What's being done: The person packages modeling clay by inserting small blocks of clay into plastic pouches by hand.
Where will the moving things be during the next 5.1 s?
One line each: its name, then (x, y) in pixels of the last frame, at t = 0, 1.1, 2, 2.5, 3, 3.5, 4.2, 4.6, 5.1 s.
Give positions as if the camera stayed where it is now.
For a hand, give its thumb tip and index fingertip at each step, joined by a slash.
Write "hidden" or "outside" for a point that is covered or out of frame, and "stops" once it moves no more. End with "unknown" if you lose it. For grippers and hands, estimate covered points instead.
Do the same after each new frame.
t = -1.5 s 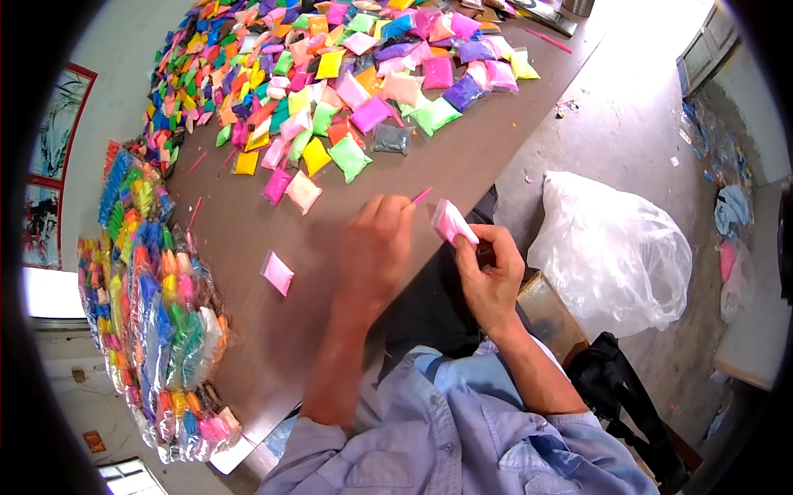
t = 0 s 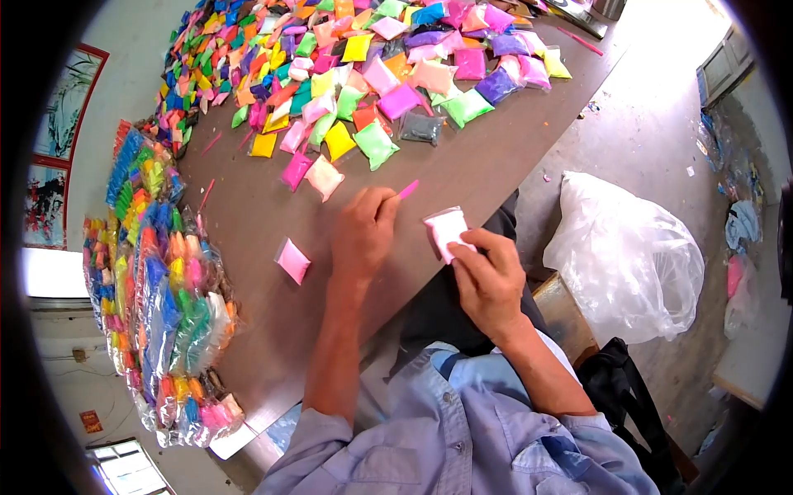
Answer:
pale pink clay pouch: (449, 234) (515, 208) (404, 227) (387, 228) (380, 225) (383, 221) (391, 215) (386, 222) (384, 226)
pink plastic clay knife: (393, 200) (417, 206) (376, 189) stops
left hand: (395, 198)/(391, 198) (421, 207)/(418, 208) (401, 215)/(407, 212) (375, 205)/(381, 211) (374, 206)/(374, 217) (380, 211)/(375, 226) (392, 222)/(388, 228) (379, 213)/(379, 223) (373, 211)/(377, 213)
right hand: (461, 259)/(457, 247) (525, 232)/(526, 217) (418, 213)/(418, 208) (394, 208)/(396, 206) (387, 200)/(389, 204) (391, 200)/(395, 205) (397, 199)/(400, 203) (396, 205)/(401, 206) (392, 215)/(393, 213)

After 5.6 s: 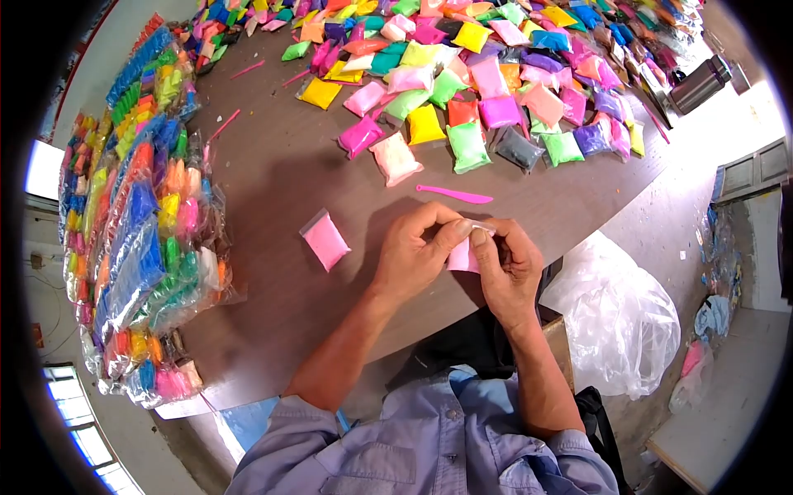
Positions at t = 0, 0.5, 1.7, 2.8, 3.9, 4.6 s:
pale pink clay pouch: (467, 246) (467, 250) (477, 242) (483, 230) (486, 220) (481, 231)
left hand: (469, 223)/(461, 225) (467, 227)/(462, 226) (475, 231)/(472, 230) (480, 239)/(479, 235) (473, 235)/(472, 223) (474, 241)/(472, 234)
right hand: (478, 234)/(480, 232) (479, 235)/(479, 235) (486, 232)/(482, 226) (495, 224)/(485, 226) (497, 220)/(488, 214) (487, 229)/(483, 221)

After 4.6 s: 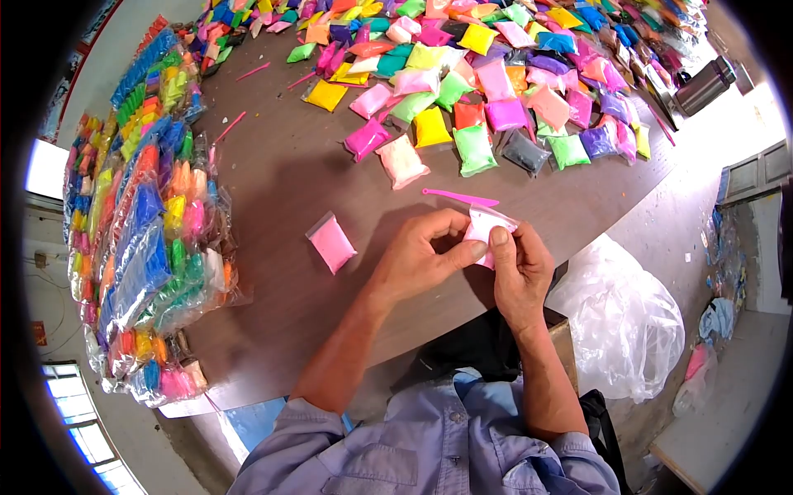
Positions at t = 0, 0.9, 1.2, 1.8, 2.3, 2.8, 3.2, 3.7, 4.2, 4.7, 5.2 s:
pale pink clay pouch: (487, 235) (476, 248) (474, 252) (476, 244) (474, 241) (479, 235) (479, 232) (479, 229) (483, 231) (478, 239) (476, 246)

